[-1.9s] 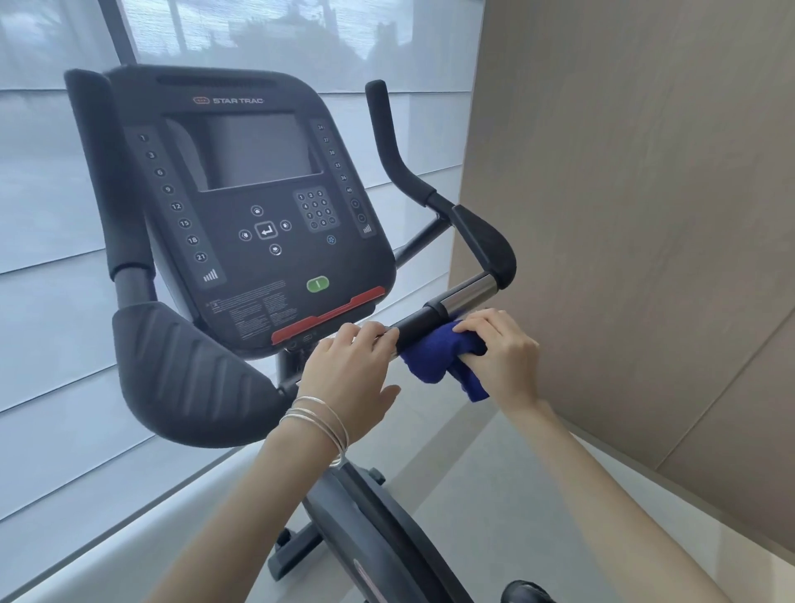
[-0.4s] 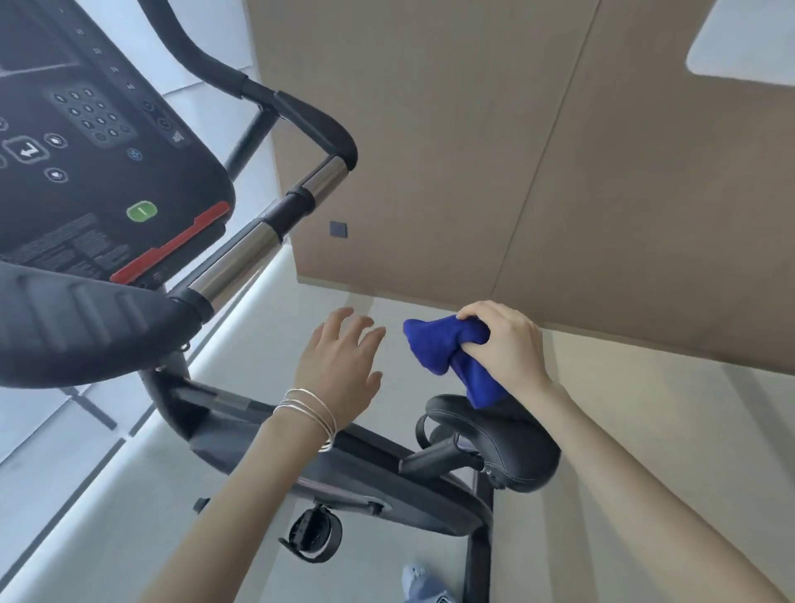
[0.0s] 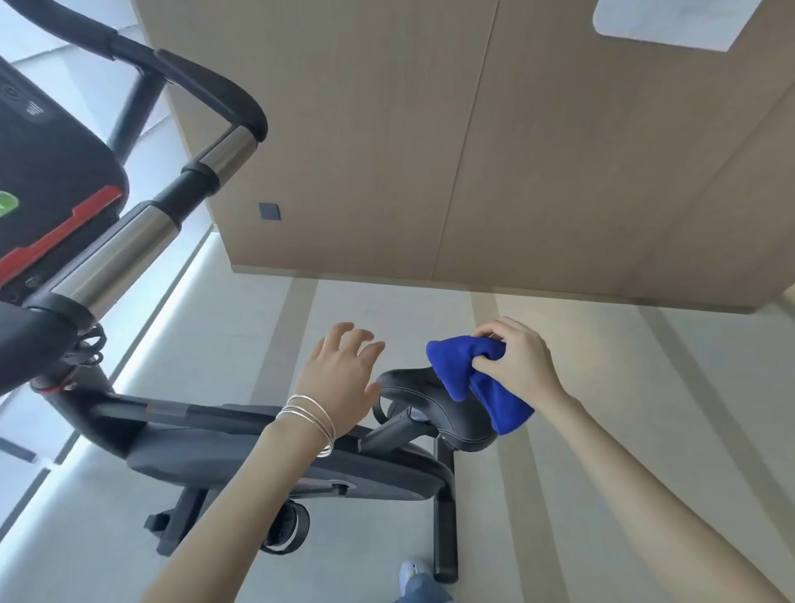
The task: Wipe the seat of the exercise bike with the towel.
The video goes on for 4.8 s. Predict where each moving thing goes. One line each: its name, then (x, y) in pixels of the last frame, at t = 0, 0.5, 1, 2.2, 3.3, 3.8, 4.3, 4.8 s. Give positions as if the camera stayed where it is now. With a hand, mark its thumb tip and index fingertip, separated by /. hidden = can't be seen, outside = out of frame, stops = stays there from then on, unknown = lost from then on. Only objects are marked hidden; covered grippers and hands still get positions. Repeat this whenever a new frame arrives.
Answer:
blue towel: (476, 377) (482, 378) (468, 381) (423, 380) (467, 397) (469, 403) (465, 385) (471, 357)
left hand: (384, 370)/(384, 331) (408, 374)/(407, 345) (407, 399)/(400, 361) (387, 398)/(376, 379) (389, 394)/(385, 365) (402, 398)/(397, 367) (408, 395)/(398, 365) (410, 395)/(401, 369)
right hand: (480, 360)/(475, 343) (491, 374)/(484, 358) (451, 388)/(459, 373) (407, 399)/(406, 379) (457, 409)/(447, 390) (455, 420)/(447, 398) (449, 385)/(451, 370) (464, 341)/(466, 335)

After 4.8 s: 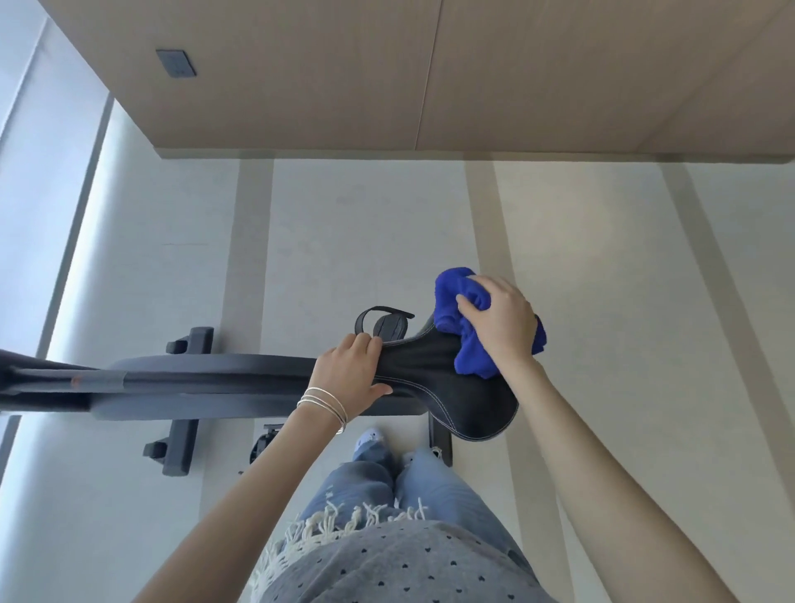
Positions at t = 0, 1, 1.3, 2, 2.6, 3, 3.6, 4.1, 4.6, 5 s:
blue towel: (475, 320) (479, 324) (469, 353) (450, 396) (502, 417) (456, 383) (474, 403) (515, 369) (465, 318) (441, 305)
left hand: (393, 379)/(378, 340) (389, 381)/(380, 335) (387, 384)/(378, 340) (366, 395)/(377, 337) (377, 389)/(374, 339) (388, 384)/(377, 345) stops
right hand: (465, 297)/(468, 285) (467, 300)/(475, 293) (448, 346)/(453, 331) (423, 412)/(410, 414) (497, 412)/(483, 389) (441, 387)/(429, 365) (460, 422)/(445, 402) (526, 357)/(526, 336) (429, 302)/(436, 300) (412, 288)/(414, 289)

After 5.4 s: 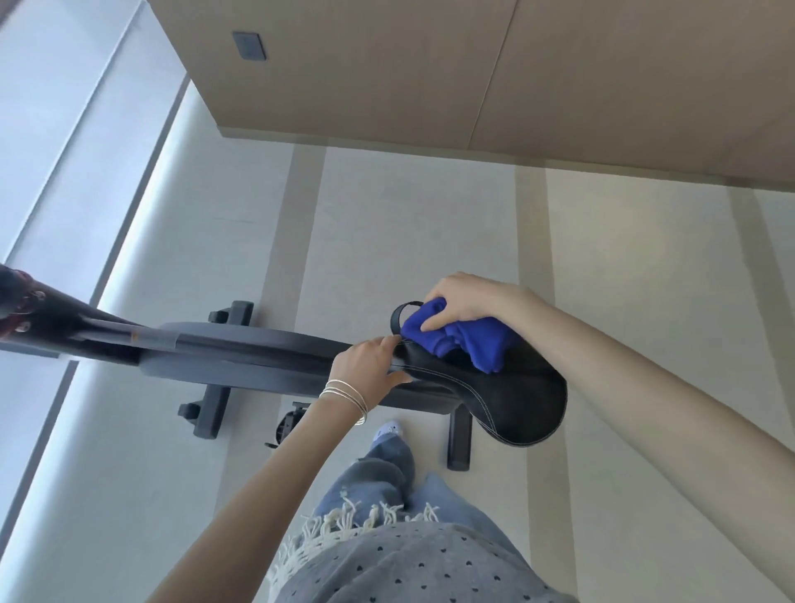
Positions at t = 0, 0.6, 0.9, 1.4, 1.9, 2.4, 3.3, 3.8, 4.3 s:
blue towel: (461, 333) (535, 322) (565, 372) (583, 518) (472, 385) (551, 455) (624, 507) (622, 533) outside
left hand: (411, 367)/(399, 334) (427, 370)/(434, 329) (422, 369)/(432, 331) (399, 383)/(414, 326) (371, 416)/(381, 358) (415, 411)/(434, 362) (510, 407)/(542, 372) (549, 435)/(585, 403) (632, 550)/(672, 517)
right hand: (428, 329)/(444, 327) (518, 299)/(524, 298) (558, 345)/(569, 340) (578, 489)/(569, 499) (460, 410)/(439, 389) (539, 466)/(528, 441) (634, 484)/(631, 450) (633, 512)/(642, 477) outside

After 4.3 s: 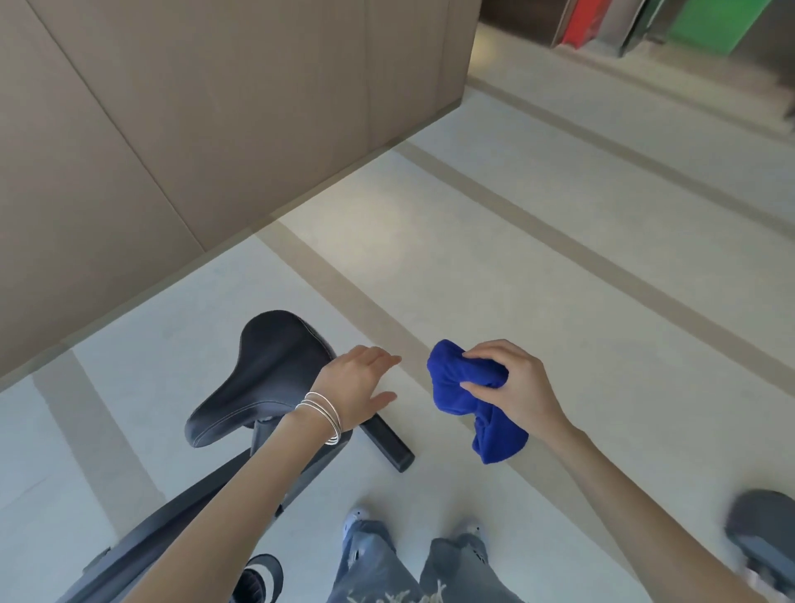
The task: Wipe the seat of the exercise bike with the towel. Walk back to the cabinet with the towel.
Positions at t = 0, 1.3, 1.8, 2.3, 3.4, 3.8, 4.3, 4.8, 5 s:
blue towel: (476, 395) (720, 381) (756, 342) outside outside outside outside outside outside
left hand: (396, 385)/(401, 347) (637, 337)/(647, 313) (682, 298)/(695, 281) (789, 287)/outside outside outside outside outside outside
right hand: (467, 385)/(465, 362) (715, 369)/(721, 348) (753, 332)/(760, 312) outside outside outside outside outside outside

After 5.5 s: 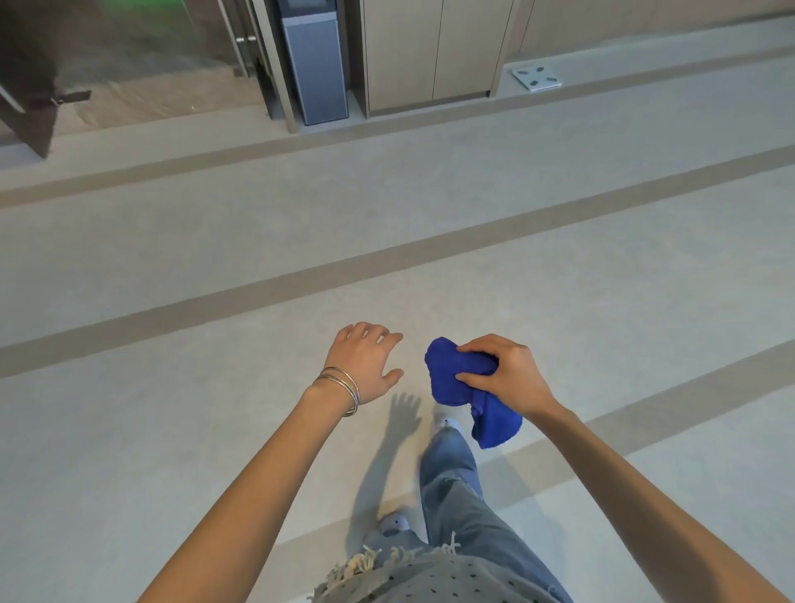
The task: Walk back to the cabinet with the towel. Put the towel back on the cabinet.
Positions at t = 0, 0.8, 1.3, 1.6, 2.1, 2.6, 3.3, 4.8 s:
blue towel: (472, 388) (495, 196) (468, 106) (470, 76) (503, 27) (506, 12) outside outside
left hand: (400, 365)/(399, 328) (443, 194)/(439, 173) (426, 103)/(428, 87) (429, 78)/(430, 65) (467, 33)/(464, 23) (472, 13)/(470, 4) outside outside
right hand: (460, 377)/(457, 354) (487, 191)/(481, 175) (462, 101)/(459, 88) (465, 72)/(462, 60) (497, 23)/(494, 13) (501, 8)/outside outside outside

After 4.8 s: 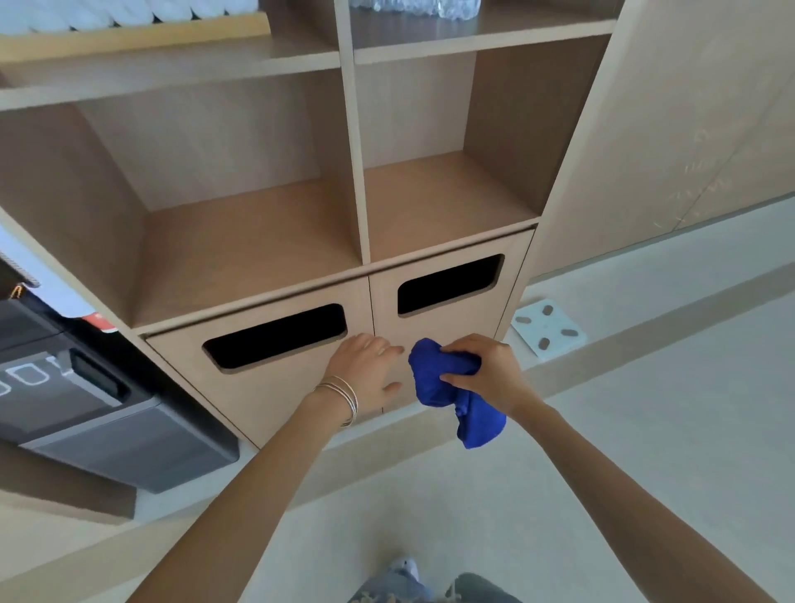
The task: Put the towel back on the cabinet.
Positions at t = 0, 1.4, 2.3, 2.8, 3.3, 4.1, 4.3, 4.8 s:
blue towel: (456, 388) (446, 219) (441, 225) (445, 223) (447, 211) (437, 216) (440, 217) (450, 203)
left hand: (400, 378)/(402, 341) (416, 239)/(407, 221) (414, 226)/(399, 225) (421, 222)/(408, 220) (422, 193)/(428, 180) (430, 234)/(425, 215) (433, 235)/(421, 218) (443, 218)/(434, 201)
right hand: (445, 376)/(441, 353) (436, 211)/(429, 200) (453, 204)/(447, 208) (435, 195)/(423, 197) (444, 193)/(439, 187) (450, 217)/(441, 211) (457, 222)/(447, 212) (467, 210)/(460, 200)

